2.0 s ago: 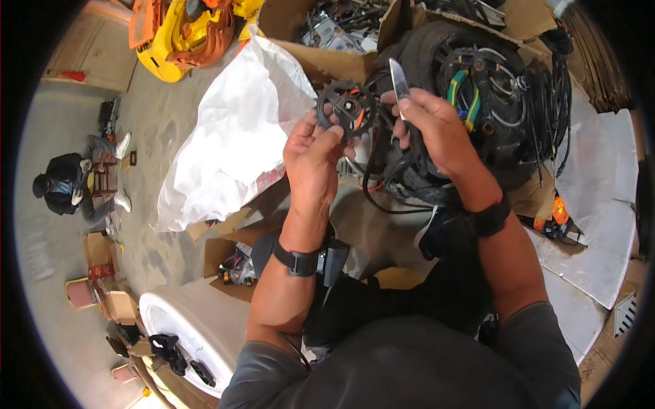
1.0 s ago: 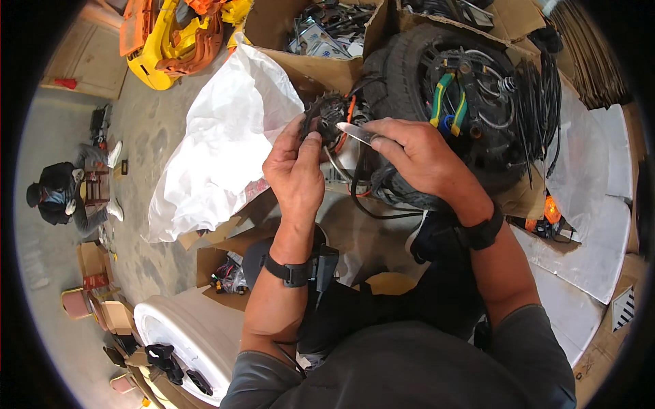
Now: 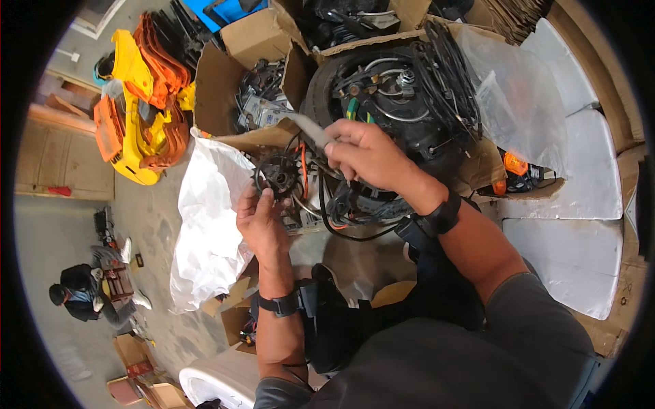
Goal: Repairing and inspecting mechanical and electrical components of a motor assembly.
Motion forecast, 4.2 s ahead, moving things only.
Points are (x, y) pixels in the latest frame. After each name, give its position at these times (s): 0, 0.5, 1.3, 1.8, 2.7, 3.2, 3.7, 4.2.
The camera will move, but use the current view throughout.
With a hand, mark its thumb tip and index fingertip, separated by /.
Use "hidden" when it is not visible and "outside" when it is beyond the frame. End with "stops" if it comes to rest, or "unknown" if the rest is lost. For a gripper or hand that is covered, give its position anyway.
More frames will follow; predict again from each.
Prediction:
folding knife with black handle: (327, 143) (398, 95) (451, 87) (446, 87) (330, 167) (324, 183) (313, 181) (322, 153)
black sprocket with crank and pedal: (276, 174) (317, 135) (408, 82) (402, 82) (319, 205) (316, 212) (299, 218) (373, 247)
left hand: (265, 191)/(259, 178) (302, 147)/(298, 135) (390, 165)/(375, 154) (393, 165)/(386, 153) (329, 237)/(320, 215) (318, 230)/(308, 236) (303, 229)/(300, 228) (365, 255)/(365, 250)
right hand: (330, 150)/(323, 147) (396, 93)/(387, 86) (439, 88)/(436, 84) (435, 88)/(432, 85) (327, 184)/(324, 173) (321, 199)/(317, 188) (315, 196)/(313, 189) (318, 165)/(317, 165)

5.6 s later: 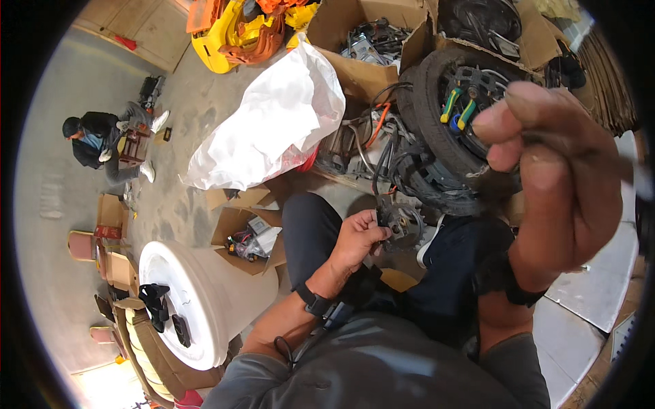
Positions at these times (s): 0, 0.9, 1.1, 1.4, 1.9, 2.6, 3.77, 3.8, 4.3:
folding knife with black handle: (583, 153) (393, 149) (372, 139) (365, 133) (379, 114) (408, 200) (393, 205) (394, 206) (405, 199)
black sprocket with crank and pedal: (400, 225) (385, 179) (367, 172) (361, 170) (351, 162) (380, 210) (366, 201) (367, 202) (380, 198)
left hand: (388, 229)/(389, 224) (385, 200)/(381, 183) (371, 196)/(368, 183) (356, 181)/(355, 164) (345, 176)/(344, 147) (365, 214)/(371, 198) (356, 210)/(358, 199) (358, 211)/(360, 201) (363, 210)/(365, 195)
right hand: (540, 141)/(518, 91) (381, 156)/(380, 151) (367, 153)/(374, 145) (361, 149)/(366, 143) (366, 135)/(370, 122) (407, 203)/(398, 203) (393, 211)/(386, 202) (393, 212)/(386, 203) (402, 209)/(398, 204)

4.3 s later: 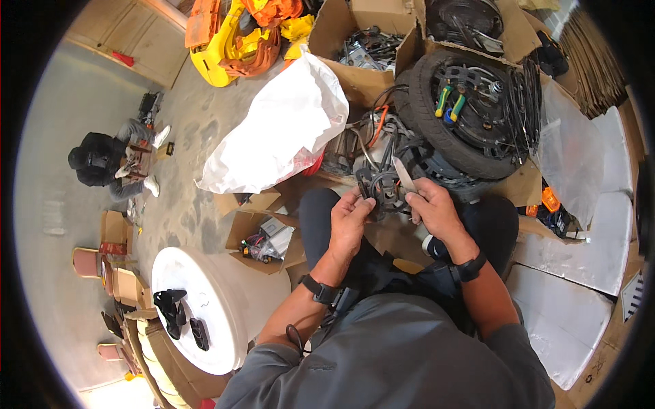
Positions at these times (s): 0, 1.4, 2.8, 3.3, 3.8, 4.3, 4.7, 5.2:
folding knife with black handle: (409, 186) (415, 173) (414, 181) (414, 182) (412, 184) (410, 184) (408, 184) (405, 183)
left hand: (372, 199)/(373, 186) (380, 209)/(379, 190) (369, 198)/(359, 186) (370, 204)/(369, 189) (366, 205)/(374, 196) (365, 206)/(373, 197) (365, 203)/(372, 191) (363, 202)/(375, 187)
right hand: (408, 195)/(404, 192) (413, 182)/(408, 180) (410, 186)/(407, 184) (412, 187)/(405, 185) (410, 189)/(403, 188) (409, 190)/(401, 189) (408, 188)/(398, 188) (404, 188)/(396, 189)

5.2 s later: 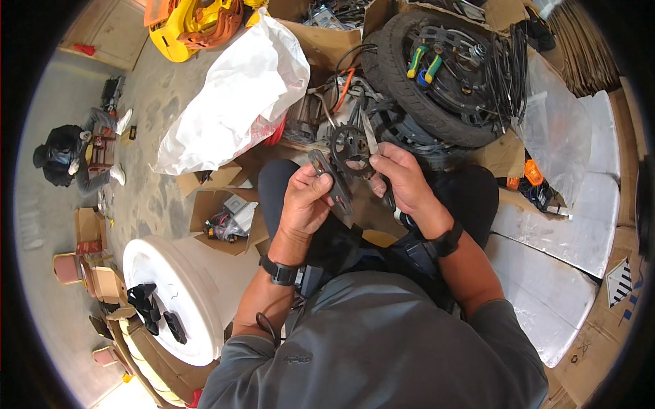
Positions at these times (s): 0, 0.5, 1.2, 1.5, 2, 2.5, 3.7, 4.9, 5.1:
folding knife with black handle: (375, 151) (364, 159) (363, 157) (391, 152) (390, 157) (392, 159) (368, 97) (356, 50) (364, 41)
black sprocket with crank and pedal: (352, 150) (345, 153) (345, 164) (369, 159) (361, 163) (355, 168) (341, 145) (338, 76) (342, 65)
left hand: (327, 175)/(340, 157) (321, 163)/(329, 150) (323, 169)/(334, 152) (334, 165)/(345, 151) (324, 152)/(352, 148) (324, 156)/(351, 147) (318, 132)/(329, 136) (303, 83)/(310, 81) (313, 68)/(321, 66)
right hand: (374, 157)/(364, 159) (360, 165)/(354, 165) (359, 167)/(355, 152) (378, 158)/(373, 145) (359, 175)/(369, 139) (364, 171)/(365, 144) (373, 98)/(365, 96) (346, 57)/(346, 59) (343, 65)/(343, 62)

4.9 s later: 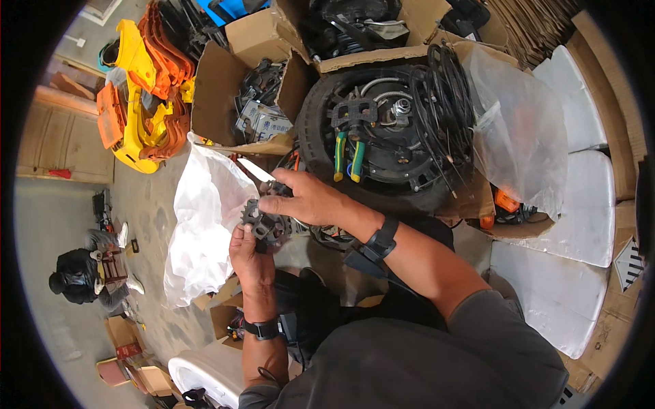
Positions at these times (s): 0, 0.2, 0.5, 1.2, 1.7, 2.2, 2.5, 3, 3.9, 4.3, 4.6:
folding knife with black handle: (272, 181) (275, 170) (280, 153) (388, 80) (421, 77) (421, 76) (412, 75) (339, 100) (297, 136) (303, 127) (310, 127)
black sprocket with crank and pedal: (270, 210) (268, 202) (275, 178) (361, 103) (392, 92) (394, 91) (388, 93) (325, 131) (294, 163) (295, 155) (300, 158)
black pedal with plain crank arm: (354, 113) (354, 113) (354, 113) (347, 113) (343, 113) (337, 121) (284, 140) (252, 193) (265, 199) (251, 213) (276, 221)
left hand: (246, 225)/(251, 218) (246, 212)/(253, 204) (248, 182)/(258, 178) (332, 145)/(327, 135) (351, 129)/(340, 114) (339, 139)/(318, 115) (282, 160)/(268, 134) (244, 212)/(230, 178) (264, 218)/(240, 184) (246, 231)/(226, 201) (270, 237)/(263, 210)
right hand: (264, 202)/(270, 190) (261, 221)/(267, 198) (270, 193)/(266, 168) (372, 104)/(362, 87) (403, 85)/(395, 78) (403, 85)/(395, 77) (395, 87)/(388, 79) (322, 132)/(320, 118) (285, 169)/(282, 160) (286, 157)/(282, 145) (297, 156)/(294, 145)

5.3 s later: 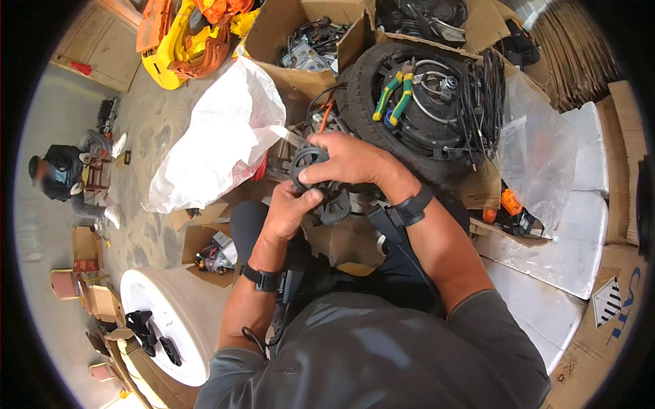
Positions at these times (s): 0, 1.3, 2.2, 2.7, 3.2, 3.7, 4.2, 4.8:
folding knife with black handle: (305, 144) (394, 115) (423, 122) (421, 126) (432, 126) (430, 121) (430, 124) (417, 172)
black sprocket with crank and pedal: (312, 169) (283, 140) (292, 142) (291, 143) (291, 144) (294, 144) (288, 143) (282, 142)
black pedal with plain crank arm: (332, 204) (300, 173) stops
left hand: (318, 191)/(320, 179) (293, 148)/(296, 143) stops
right hand: (305, 177)/(305, 159) (403, 127)/(395, 112) (415, 135)/(416, 138) (415, 134)/(414, 127) (421, 127)/(420, 126) (416, 129)/(415, 130) (422, 127)/(424, 125) (408, 172)/(412, 150)

